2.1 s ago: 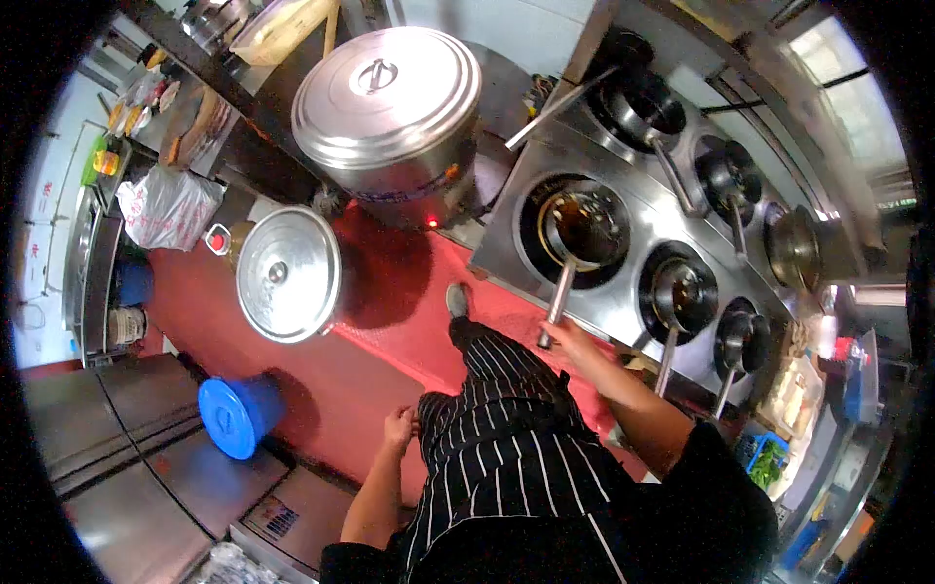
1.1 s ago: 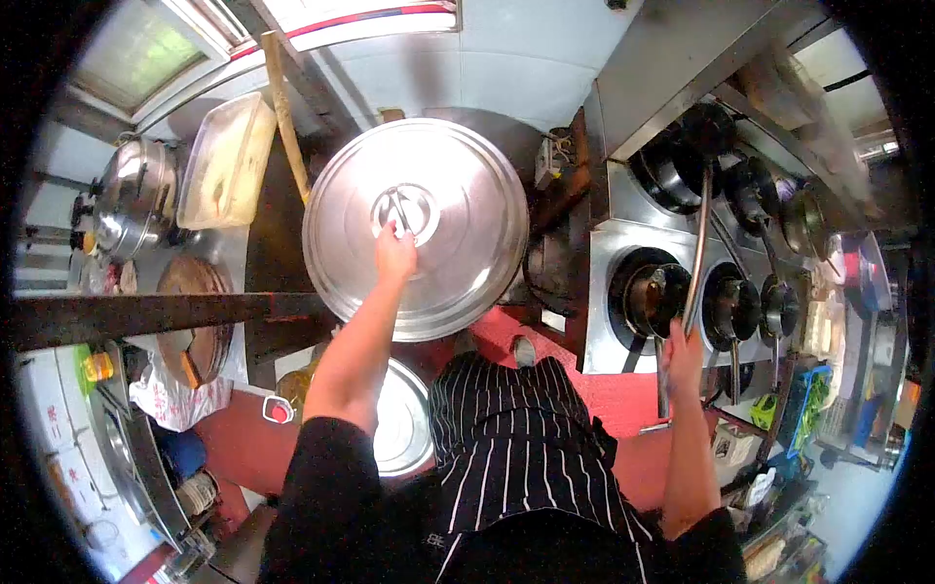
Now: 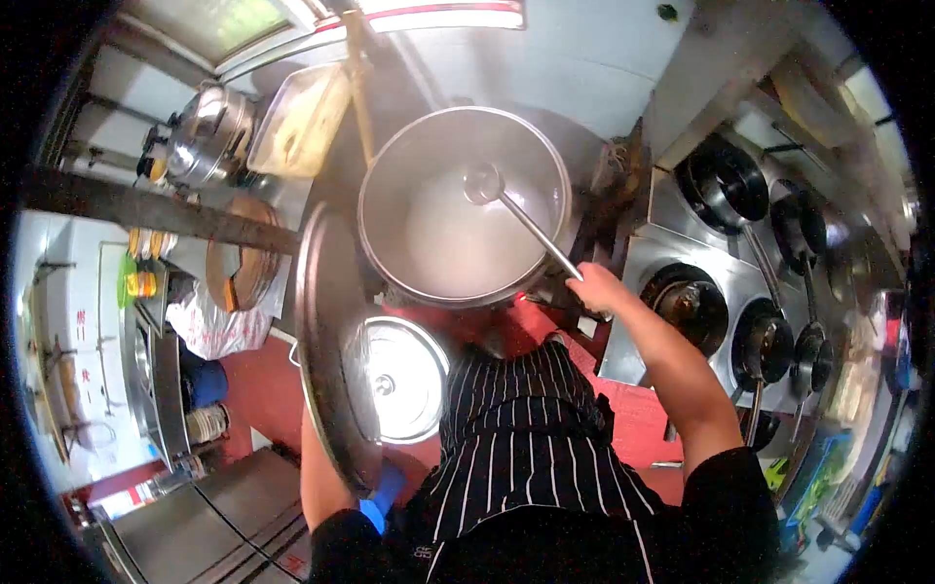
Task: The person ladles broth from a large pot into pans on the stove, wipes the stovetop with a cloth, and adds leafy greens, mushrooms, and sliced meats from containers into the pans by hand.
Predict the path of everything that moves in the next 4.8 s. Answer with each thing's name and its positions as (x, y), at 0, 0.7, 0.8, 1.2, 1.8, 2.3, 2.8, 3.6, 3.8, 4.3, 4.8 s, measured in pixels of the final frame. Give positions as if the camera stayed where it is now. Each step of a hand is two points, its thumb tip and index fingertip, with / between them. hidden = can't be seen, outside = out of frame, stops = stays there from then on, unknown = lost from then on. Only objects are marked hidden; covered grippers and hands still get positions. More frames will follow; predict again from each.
large steel stockpot lid: (335, 350) (364, 451) (362, 445) (353, 397) (367, 365) (382, 359) (386, 355) (368, 372) (362, 389) (355, 429) (356, 401)
long-handled steel ladle: (523, 222) (467, 245) (468, 247) (504, 275) (700, 398) (772, 441) (784, 434) (609, 258) (524, 227) (482, 243) (519, 267)
left hand: (336, 329)/(345, 337) (337, 442)/(351, 440) (334, 437)/(348, 434) (336, 402)/(350, 401) (355, 382)/(369, 383) (375, 380)/(380, 392) (373, 379)/(378, 389) (342, 369)/(347, 379) (332, 386)/(339, 395) (325, 431)/(337, 438) (331, 404)/(343, 411)
right hand: (569, 281)/(579, 285) (502, 274)/(508, 281) (507, 278)/(512, 285) (552, 352)/(556, 355) (678, 494)/(672, 488) (731, 514)/(726, 512) (745, 499)/(751, 496) (645, 368)/(643, 364) (566, 281)/(575, 279) (517, 272)/(523, 274) (570, 330)/(573, 337)

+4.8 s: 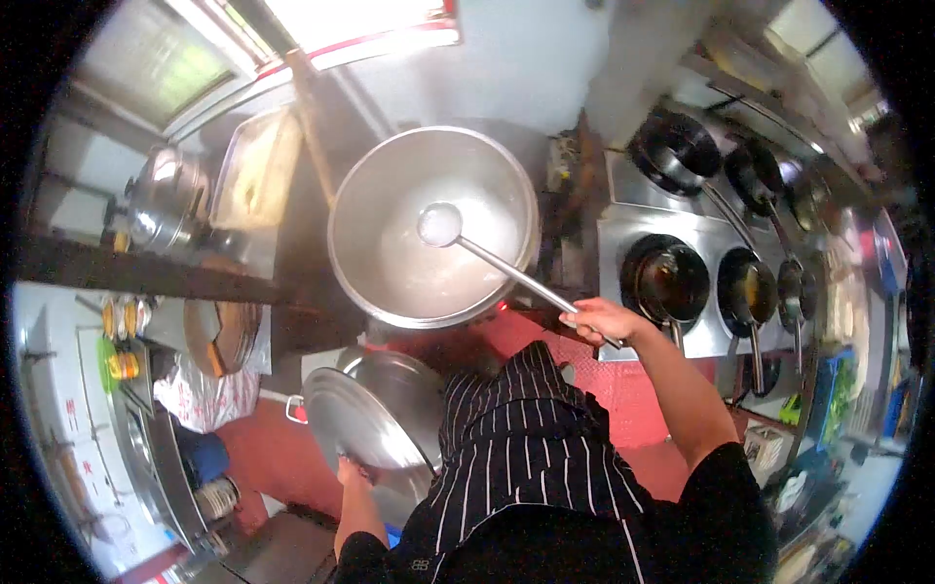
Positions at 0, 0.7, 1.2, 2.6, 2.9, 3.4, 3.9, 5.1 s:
large steel stockpot lid: (365, 442) (389, 403) (408, 396) (369, 454) (375, 474) (366, 437) (383, 400) (407, 410)
long-handled steel ladle: (504, 267) (738, 359) (790, 365) (474, 230) (458, 257) (495, 274) (684, 337) (819, 341)
left hand: (340, 450)/(354, 455) (369, 410)/(376, 420) (404, 426)/(400, 410) (337, 456)/(348, 463) (345, 482)/(355, 485) (342, 449)/(352, 452) (373, 416)/(382, 413) (392, 425)/(402, 431)
right hand: (566, 317)/(570, 323) (740, 457)/(731, 451) (767, 437)/(768, 433) (513, 255)/(517, 252) (484, 283)/(492, 287) (563, 333)/(557, 335) (709, 435)/(698, 434) (804, 382)/(804, 389)

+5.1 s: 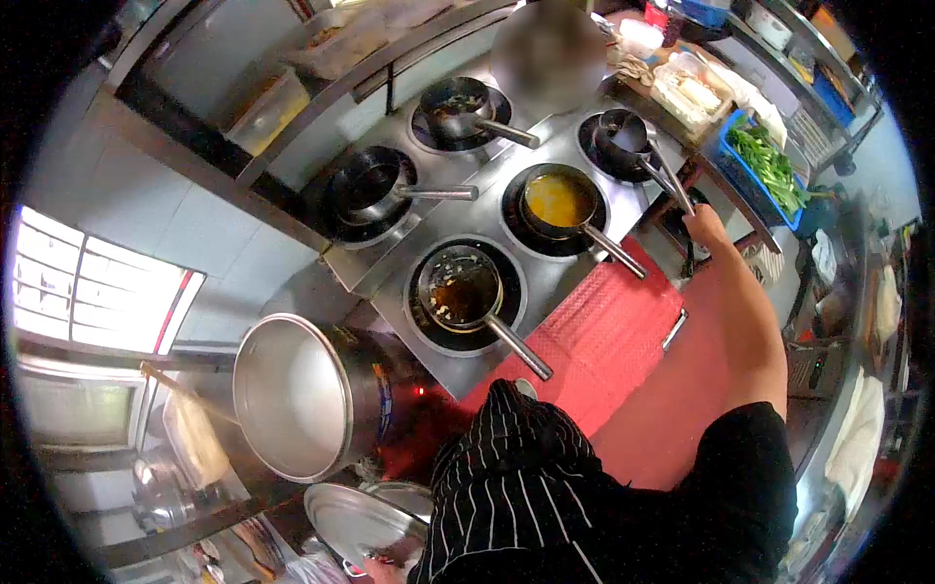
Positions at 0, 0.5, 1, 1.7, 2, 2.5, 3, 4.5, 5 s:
large steel stockpot lid: (365, 529) (360, 532) (359, 543) (402, 579) (387, 565) (352, 535) (351, 514) (360, 535) (389, 574)
long-handled steel ladle: (657, 165) (662, 165) (305, 376) (309, 406) (295, 418) (377, 377) (612, 261) (326, 341) (300, 390)
left hand: (363, 544)/(373, 544) (354, 547)/(363, 547) (343, 557)/(350, 558) outside (379, 583)/(385, 581) (355, 548)/(359, 544) (355, 528)/(360, 526) (340, 548)/(347, 547) outside
right hand: (684, 218)/(693, 222) (677, 241)/(679, 242) (368, 398)/(378, 391) (338, 402)/(344, 399) (335, 419)/(345, 419) (472, 426)/(476, 425) (671, 341)/(661, 341) (424, 395)/(421, 384) (327, 390)/(331, 385)

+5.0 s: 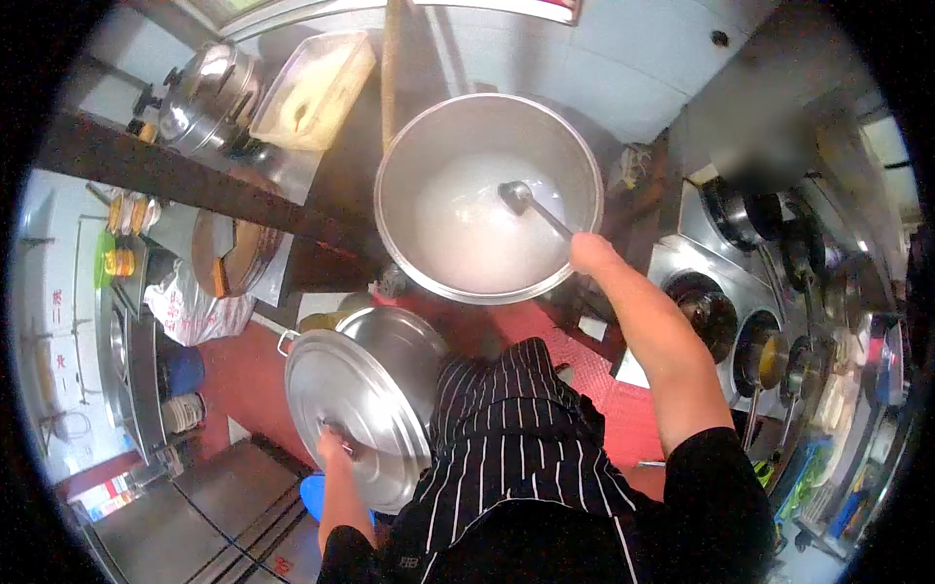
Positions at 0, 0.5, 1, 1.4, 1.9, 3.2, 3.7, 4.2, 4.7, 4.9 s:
large steel stockpot lid: (356, 420) (361, 440) (369, 394) (414, 389) (435, 388) (359, 432) (365, 429) (384, 389) (440, 391) (452, 388)
long-handled steel ladle: (544, 216) (516, 247) (615, 305) (717, 376) (736, 402) (521, 232) (524, 253) (649, 332) (737, 404) (740, 409)
left hand: (322, 424)/(331, 429) (331, 446)/(341, 451) (339, 400)/(347, 405) (377, 387)/(385, 393) (401, 380)/(408, 389) (330, 435)/(340, 440) (333, 432)/(344, 436) (352, 388)/(361, 391) (409, 376)/(416, 386) (416, 369)/(424, 377)
right hand: (576, 256)/(577, 255) (559, 290)/(559, 296) (669, 421)/(658, 406) (715, 495)/(712, 480) (723, 498)/(731, 485) (545, 261)/(546, 262) (582, 309)/(581, 312) (692, 450)/(682, 431) (732, 502)/(739, 484) (734, 498)/(744, 482)

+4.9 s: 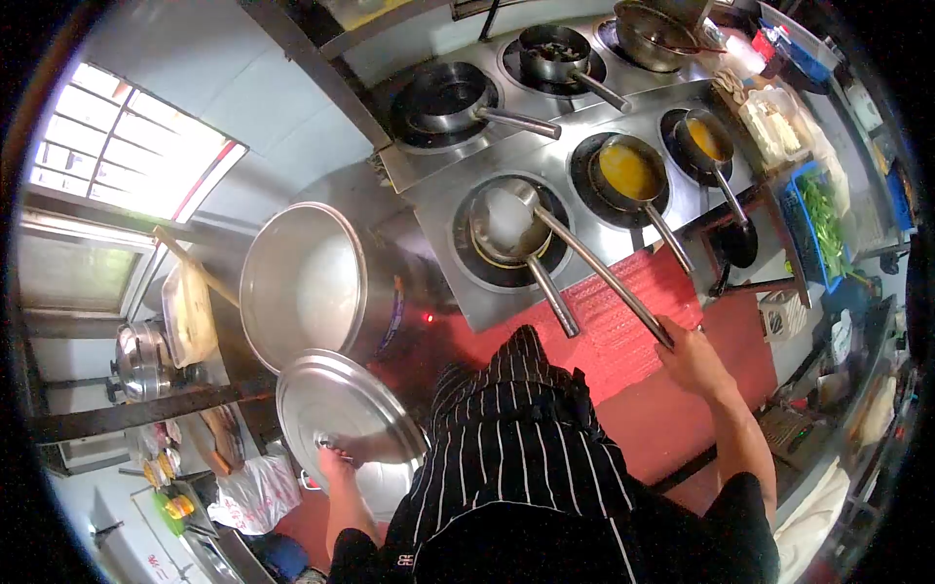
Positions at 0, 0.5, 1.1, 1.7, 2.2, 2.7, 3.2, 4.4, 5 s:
large steel stockpot lid: (351, 432) (335, 400) (300, 323) (306, 288) stops
long-handled steel ladle: (581, 255) (592, 245) (404, 150) (397, 152) (428, 165) stops
left hand: (325, 435)/(333, 437) (296, 409)/(307, 412) (268, 317)/(275, 322) (282, 280)/(285, 283) (282, 276)/(280, 284) (473, 302)/(467, 292) (665, 258)/(653, 256) (663, 229)/(650, 233) (641, 305)/(635, 317)
right hand: (661, 346)/(660, 319) (680, 344)/(676, 317) (409, 210)/(407, 201) (394, 215)/(416, 194) (553, 318)/(570, 306) (565, 346)/(573, 323) (647, 385)/(647, 377) (753, 129)/(755, 111) (722, 80)/(719, 72)

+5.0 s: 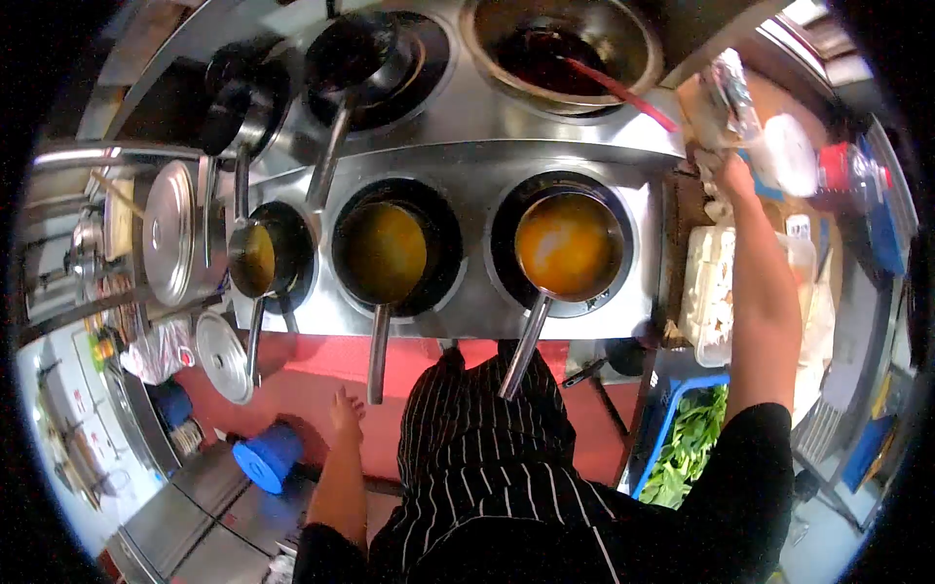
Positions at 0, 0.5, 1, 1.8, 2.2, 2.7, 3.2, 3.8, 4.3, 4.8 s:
beige wiping cloth: (711, 175) (546, 206) (447, 218) (453, 175) (533, 174) (645, 256) (555, 371) (456, 212) (385, 308) (291, 229)
left hand: (341, 387)/(346, 388) (314, 316)/(337, 318) (306, 321)/(337, 328) (311, 317)/(342, 322) (303, 317)/(333, 322) (311, 314)/(335, 321) (310, 323)/(334, 330) stops
right hand: (711, 166)/(718, 151) (577, 199)/(568, 159) (453, 251)/(450, 224) (459, 209)/(438, 184) (550, 180)/(532, 174) (625, 284)/(637, 259) (564, 378)/(569, 370) (461, 243)/(463, 215) (398, 322)/(385, 304) (304, 256)/(296, 244)

